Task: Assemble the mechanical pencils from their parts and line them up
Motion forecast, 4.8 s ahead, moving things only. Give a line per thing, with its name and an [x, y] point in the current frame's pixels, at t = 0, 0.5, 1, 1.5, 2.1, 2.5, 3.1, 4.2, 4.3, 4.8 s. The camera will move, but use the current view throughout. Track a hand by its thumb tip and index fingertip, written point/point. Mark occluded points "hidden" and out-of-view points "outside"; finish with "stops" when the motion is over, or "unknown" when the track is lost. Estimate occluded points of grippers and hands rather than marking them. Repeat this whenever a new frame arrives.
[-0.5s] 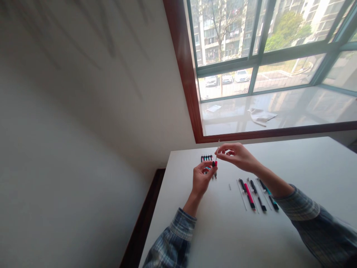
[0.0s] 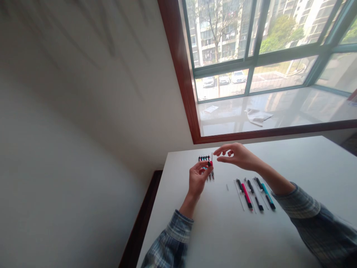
pink pen barrel: [211, 165] [205, 161] [211, 165] [216, 169] [219, 170] stops
black pen grip: [209, 164] [203, 161] [208, 164] [213, 168] [217, 169] [217, 168] [217, 166] [227, 149] [227, 147] [226, 153]
thin white refill: [212, 156] [200, 155] [211, 158] [216, 161] [221, 160] stops
small metal spring: [227, 187] [230, 187] [227, 171] [225, 153] [222, 154] [221, 155] hidden hidden hidden hidden
left hand: [214, 167]/[211, 164] [209, 163]/[207, 161] [212, 166]/[209, 163] [218, 172]/[215, 168] [221, 172]/[219, 169] [222, 171]/[220, 169] [222, 169]/[220, 167] [219, 173]/[218, 170] stops
right hand: [217, 159]/[215, 158] [232, 185]/[228, 187] [229, 169]/[229, 170] [228, 155]/[225, 151] [226, 156]/[222, 150] [224, 158]/[221, 152] [217, 170]/[217, 166] [229, 148]/[223, 145] [229, 147]/[223, 145] [227, 153]/[222, 152]

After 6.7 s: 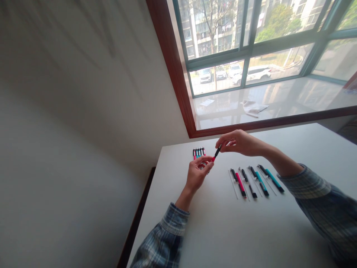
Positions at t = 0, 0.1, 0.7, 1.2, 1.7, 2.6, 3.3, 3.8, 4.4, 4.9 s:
right hand: [220, 152]/[216, 149] [220, 153]/[216, 150] [218, 154]/[221, 152] [220, 151]/[219, 151] [219, 153]/[220, 153] [221, 156]/[221, 155] [220, 157]/[221, 156] [219, 156]/[224, 158] [219, 154]/[219, 155] [216, 150]/[216, 149]

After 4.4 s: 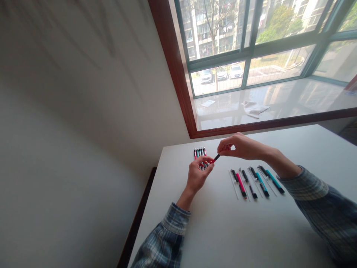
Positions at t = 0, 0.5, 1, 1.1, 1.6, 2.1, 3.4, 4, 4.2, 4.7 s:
pink pen barrel: [213, 162] [212, 160] [213, 160] [213, 160] [217, 148] [214, 152] [210, 152] [211, 156] stops
black pen grip: [216, 157] [215, 155] [215, 153] [215, 153] hidden hidden hidden [213, 166] stops
black pen grip: [234, 175] [234, 175] [234, 175] [234, 175] [234, 175] [234, 175] [234, 175] [234, 175] [234, 175] [246, 176]
left hand: [214, 164]/[214, 162] [214, 162]/[214, 160] [216, 162]/[216, 160] [215, 162]/[215, 159] [199, 153]/[199, 151] [201, 153]/[203, 152] [201, 154]/[204, 151] [205, 161]/[209, 159] [210, 163]/[214, 162] [209, 160]/[213, 160]
right hand: [220, 155]/[220, 156] [217, 151]/[217, 150] [216, 148]/[216, 147] [217, 148]/[216, 147] [219, 147]/[219, 149] [221, 164]/[219, 165] [216, 166]/[215, 168] [236, 162]/[232, 160] [246, 177]/[235, 162] [246, 182]/[233, 169]

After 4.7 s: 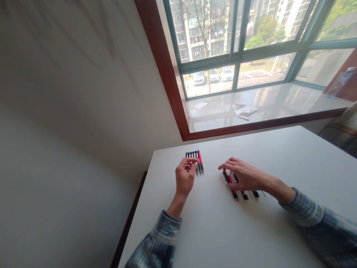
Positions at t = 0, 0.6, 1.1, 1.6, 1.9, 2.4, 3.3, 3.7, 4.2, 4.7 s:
black pen grip: [226, 177] [216, 175] [214, 174] [218, 184] [213, 178] [211, 176] [212, 176] [212, 177] [214, 173] [210, 171]
small metal pen tip: [221, 171] [221, 171] [221, 171] [223, 174] [220, 168] [217, 171] [218, 174] [218, 175] [216, 178] [213, 179]
left hand: [195, 163]/[198, 162] [216, 169]/[214, 169] [221, 179]/[218, 174] [221, 185]/[224, 182] [215, 178]/[216, 176] [213, 176]/[214, 174] [215, 178]/[215, 175] [215, 178]/[216, 175] [218, 177]/[213, 167] [214, 174]/[210, 167]
right hand: [230, 183]/[218, 171] [219, 182]/[210, 168] [220, 182]/[214, 170] [222, 175]/[222, 174] [222, 169]/[220, 168] [220, 172]/[218, 171] [220, 174]/[221, 176] [220, 174]/[222, 176] [218, 181]/[220, 182] [228, 195]/[220, 170]

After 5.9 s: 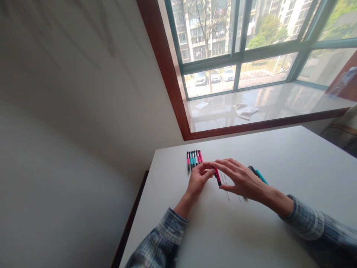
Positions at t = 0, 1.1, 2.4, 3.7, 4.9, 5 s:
black pen grip: [215, 170] [210, 167] [219, 173] [201, 161] [215, 172] [215, 172]
pink pen barrel: [218, 176] [214, 174] [221, 173] [203, 162] [218, 171] [218, 171]
thin white refill: [227, 190] [227, 190] [227, 190] [217, 191] [229, 160] [228, 160]
left hand: [217, 169]/[215, 166] [216, 172]/[214, 168] [222, 177]/[221, 173] [204, 165]/[202, 161] [218, 174]/[218, 171] [218, 174]/[218, 171]
right hand: [222, 185]/[210, 165] [225, 182]/[226, 182] [225, 172]/[221, 172] [224, 188]/[225, 192] [229, 161]/[228, 161] [228, 162]/[227, 162]

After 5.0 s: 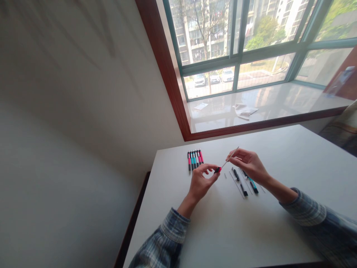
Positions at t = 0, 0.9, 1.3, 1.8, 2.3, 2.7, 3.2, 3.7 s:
black pen grip: [216, 170] [212, 165] [215, 170] [218, 172] [219, 172] [220, 171] [229, 158] [234, 154]
thin white refill: [229, 159] [215, 157] [223, 162] [226, 163] [226, 165] [228, 165] [228, 166] [224, 163]
small metal spring: [225, 176] [225, 175] [230, 155] [230, 155] [228, 161] hidden hidden hidden
right hand: [229, 161]/[229, 160] [225, 173]/[225, 176] [232, 155]/[230, 154] [232, 157]/[233, 151] [230, 161]/[229, 155] [223, 172]/[222, 168] [233, 157]/[231, 154] [233, 153]/[233, 151]

